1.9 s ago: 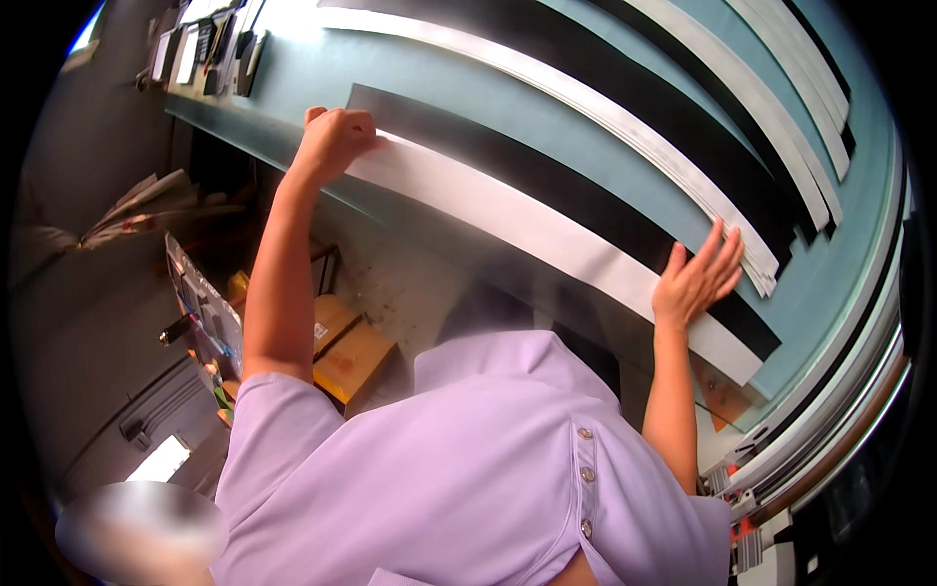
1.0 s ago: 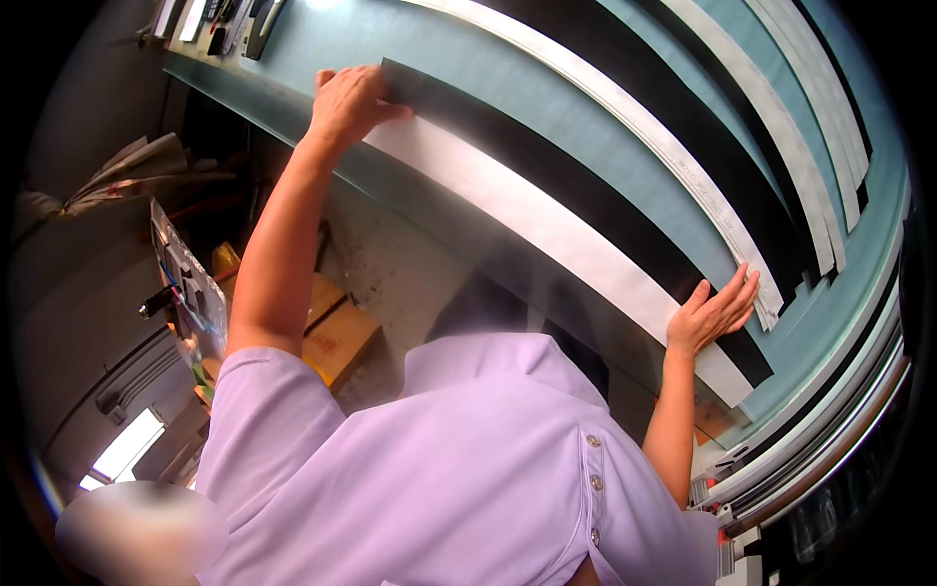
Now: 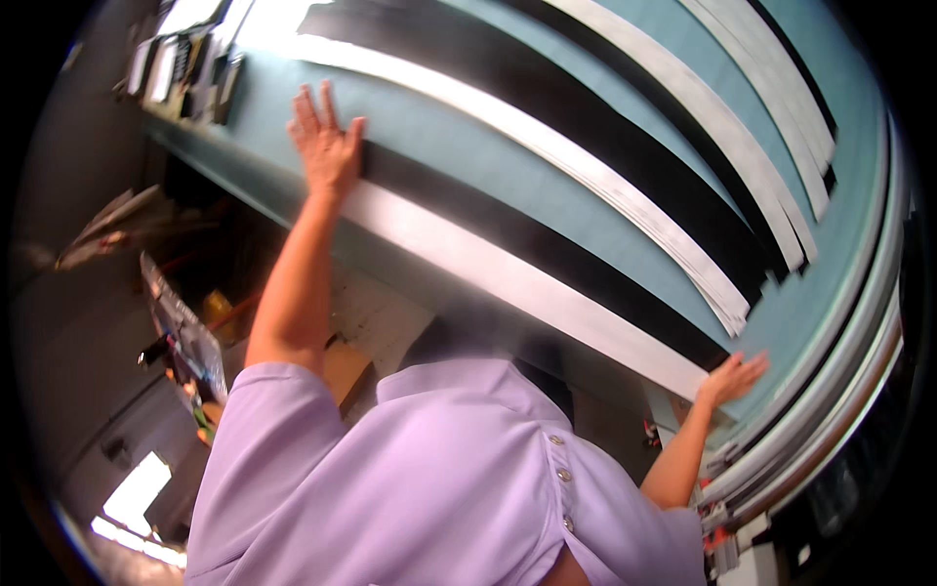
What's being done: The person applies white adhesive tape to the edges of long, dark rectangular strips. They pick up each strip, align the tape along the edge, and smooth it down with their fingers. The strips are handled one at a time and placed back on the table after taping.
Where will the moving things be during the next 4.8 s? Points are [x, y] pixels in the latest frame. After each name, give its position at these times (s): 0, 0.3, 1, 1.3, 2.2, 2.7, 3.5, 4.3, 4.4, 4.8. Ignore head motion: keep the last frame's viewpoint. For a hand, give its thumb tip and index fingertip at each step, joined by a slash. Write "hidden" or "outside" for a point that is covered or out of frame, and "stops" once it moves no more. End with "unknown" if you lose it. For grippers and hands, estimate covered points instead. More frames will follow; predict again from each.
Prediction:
long black strip with narrow white edge: [564, 135] [564, 135] [604, 154] [627, 194] [551, 275] [554, 244] [554, 244] [554, 244] [554, 244] hidden
long black strip with white edge: [688, 95] [688, 95] [688, 95] [688, 95] [693, 92] [533, 277] [546, 276] [545, 274] [549, 278] [539, 271]
left hand: [362, 117]/[323, 83] [326, 111]/[295, 90] [549, 150]/[566, 111] [550, 163]/[584, 162] [538, 301]/[568, 281] [651, 385]/[642, 378] [666, 365]/[657, 357] [668, 366]/[657, 359] [669, 373]/[657, 363] [549, 277]/[530, 267]
right hand: [741, 353]/[767, 353] [741, 329]/[757, 328] [709, 256]/[713, 259] [751, 323]/[754, 332] [822, 278]/[821, 275] [704, 393]/[706, 386] [700, 384]/[702, 379] stops

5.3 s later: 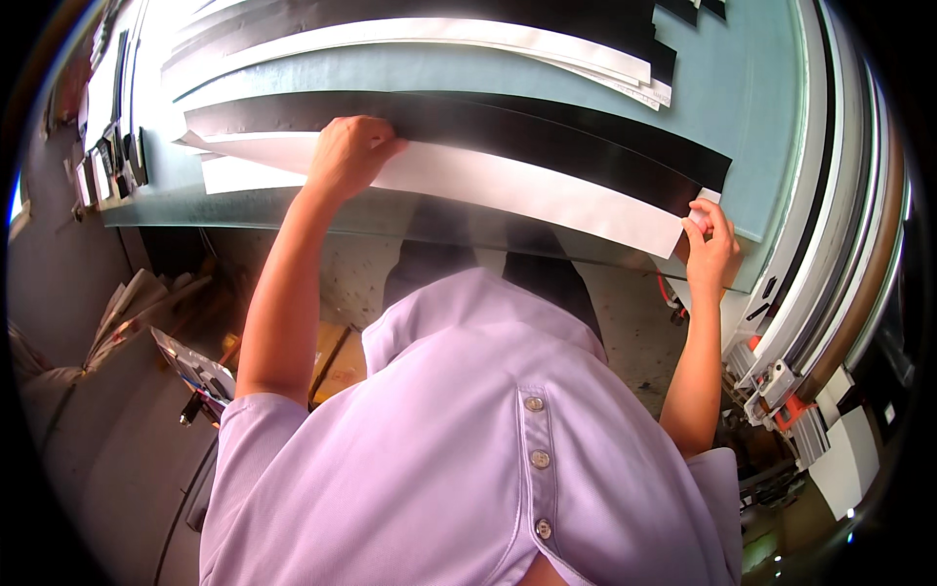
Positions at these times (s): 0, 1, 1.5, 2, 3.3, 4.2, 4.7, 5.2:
long black strip with white edge: [432, 158] [439, 176] [477, 174] [377, 164] [343, 155] [364, 162] stops
left hand: [400, 144]/[387, 146] [432, 164]/[418, 163] [440, 166]/[419, 167] [358, 171]/[336, 170] [223, 165]/[200, 158] [245, 108]/[207, 99] [204, 120]/[174, 131] [396, 130]/[360, 87]
right hand: [685, 223]/[695, 207] [439, 125]/[457, 84] [698, 181]/[738, 164] [517, 125]/[548, 77] [529, 137]/[559, 92] [713, 186]/[746, 172] [729, 188]/[758, 183] [549, 54]/[542, 13]

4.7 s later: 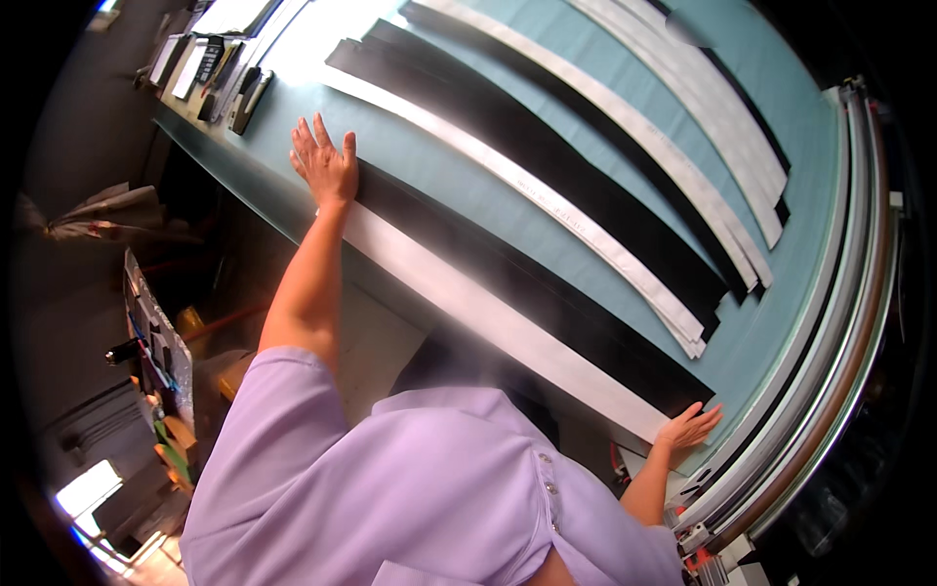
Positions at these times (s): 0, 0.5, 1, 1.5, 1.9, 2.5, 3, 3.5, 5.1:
long black strip with narrow white edge: [556, 190] [556, 190] [558, 156] [513, 303] [502, 312] [511, 328] [543, 310] stops
long black strip with white edge: [622, 117] [622, 117] [622, 117] [622, 117] [622, 117] [622, 117] [622, 117] [620, 131] [520, 307]
left hand: [354, 133]/[317, 114] [531, 291]/[530, 244] [531, 285]/[523, 230] [507, 318]/[534, 298] [500, 340]/[530, 329] [497, 340]/[532, 331] [504, 325]/[537, 315] [513, 337]/[537, 316] [636, 384]/[627, 376]
right hand: [699, 406]/[721, 406] [643, 285]/[658, 257] [665, 271]/[667, 278] [593, 411]/[602, 412] [603, 338]/[627, 316] [623, 337]/[638, 330] [697, 287]/[705, 286] [730, 280]/[733, 280] [672, 403]/[674, 401]

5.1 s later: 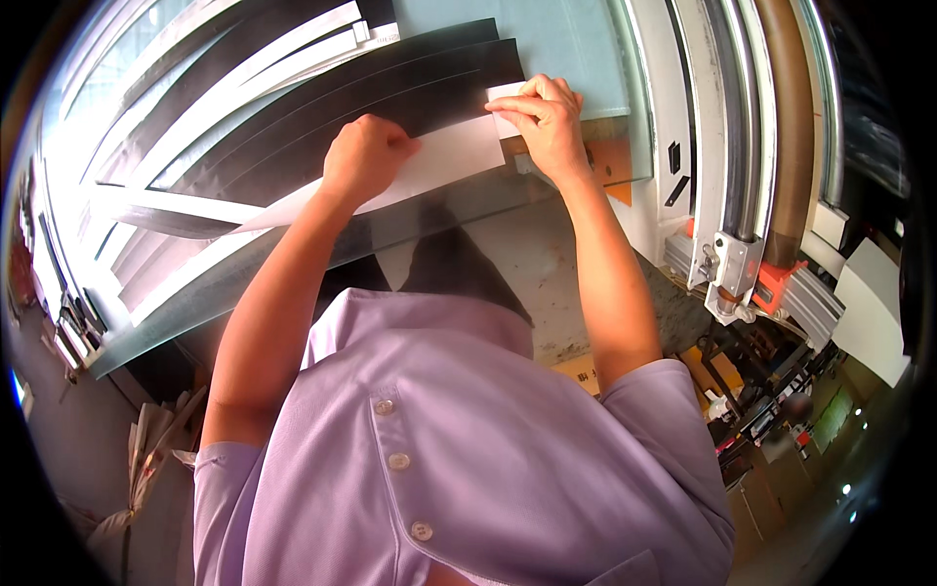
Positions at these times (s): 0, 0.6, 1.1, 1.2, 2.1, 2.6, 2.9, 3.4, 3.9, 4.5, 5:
long black strip with white edge: [286, 208] [291, 205] [295, 206] [303, 205] [303, 206] [312, 197] [286, 208] [233, 225] [238, 217] [245, 214] [273, 212]
left hand: [413, 145]/[402, 148] [414, 146]/[403, 150] [287, 195]/[277, 208] [289, 194]/[279, 207] [290, 190]/[280, 203] [298, 188]/[285, 204] [255, 225]/[235, 232] [137, 291]/[136, 296] [139, 283]/[139, 286] [138, 286]/[127, 285] [203, 192]/[168, 188]
right hand: [499, 112]/[491, 108] [491, 114]/[493, 108] [507, 117]/[508, 109] [510, 117]/[513, 110] [281, 156]/[274, 102] [426, 80]/[457, 27] [303, 138]/[311, 80] [306, 133]/[320, 75] [333, 121]/[346, 67] [323, 128]/[336, 74] [225, 190]/[207, 154]

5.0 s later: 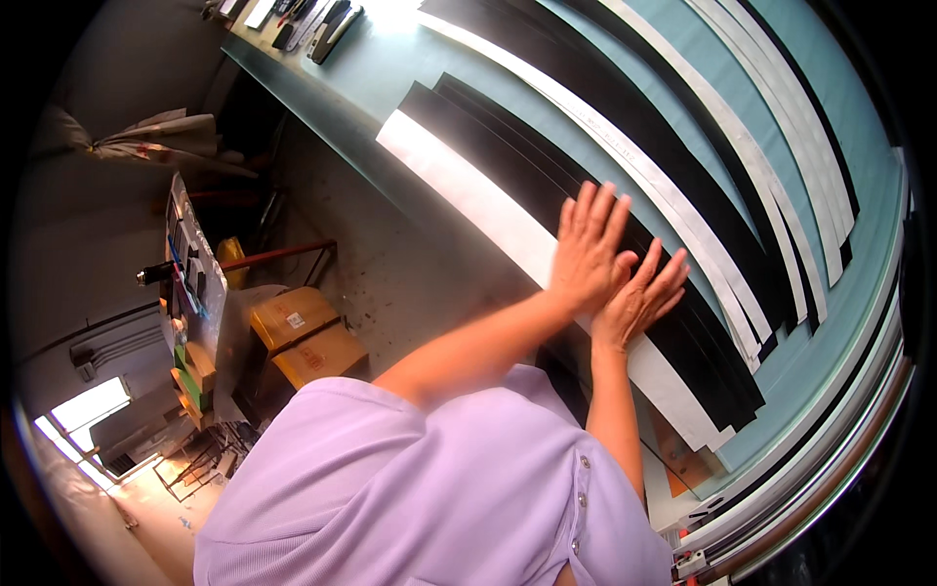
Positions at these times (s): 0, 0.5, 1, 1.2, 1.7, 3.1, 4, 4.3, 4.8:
long black strip with narrow white edge: [637, 146] [637, 146] [637, 146] [637, 146] [672, 164] [597, 296] [615, 294] stops
long black strip with white edge: [732, 125] [732, 125] [732, 125] [732, 125] [732, 125] [741, 153] [610, 327] stops
left hand: [633, 256]/[620, 198] [456, 99]/[422, 65] [402, 72]/[377, 55] [566, 211]/[574, 171] [626, 228]/[641, 176] [599, 332]/[622, 319] [682, 407]/[673, 401] [681, 399]/[672, 392] [681, 399]/[671, 391]
right hand: [626, 267]/[663, 247] [734, 411]/[757, 416] [745, 411]/[761, 420] [734, 291]/[751, 277] [776, 311]/[777, 308] [826, 301]/[829, 308] [716, 429]/[720, 421] stops

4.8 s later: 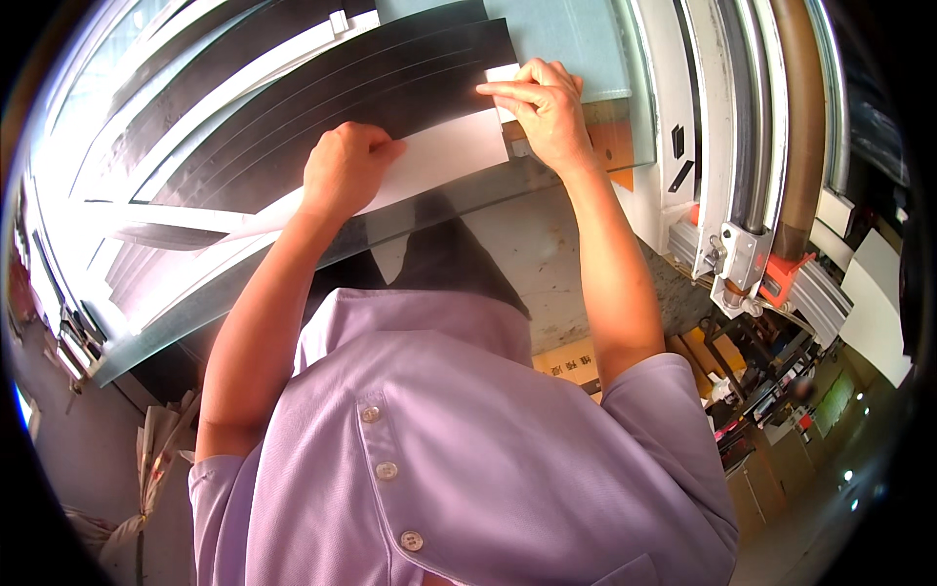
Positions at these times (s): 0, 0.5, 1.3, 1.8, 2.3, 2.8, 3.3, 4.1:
long black strip with white edge: [286, 209] [286, 208] [284, 216] [294, 215] [295, 214] [283, 219] [294, 210] [181, 263]
left hand: [397, 147]/[388, 155] [400, 144]/[388, 150] [265, 216]/[259, 225] [273, 212]/[266, 222] [273, 208]/[267, 220] [270, 206]/[264, 221] [292, 193]/[281, 207] [135, 306]/[134, 312]
right hand: [497, 99]/[483, 92] [497, 103]/[484, 92] [512, 113]/[504, 89] [525, 110]/[518, 87] [528, 109]/[519, 86] [256, 170]/[247, 114] [447, 54]/[485, 4] [306, 120]/[313, 65]

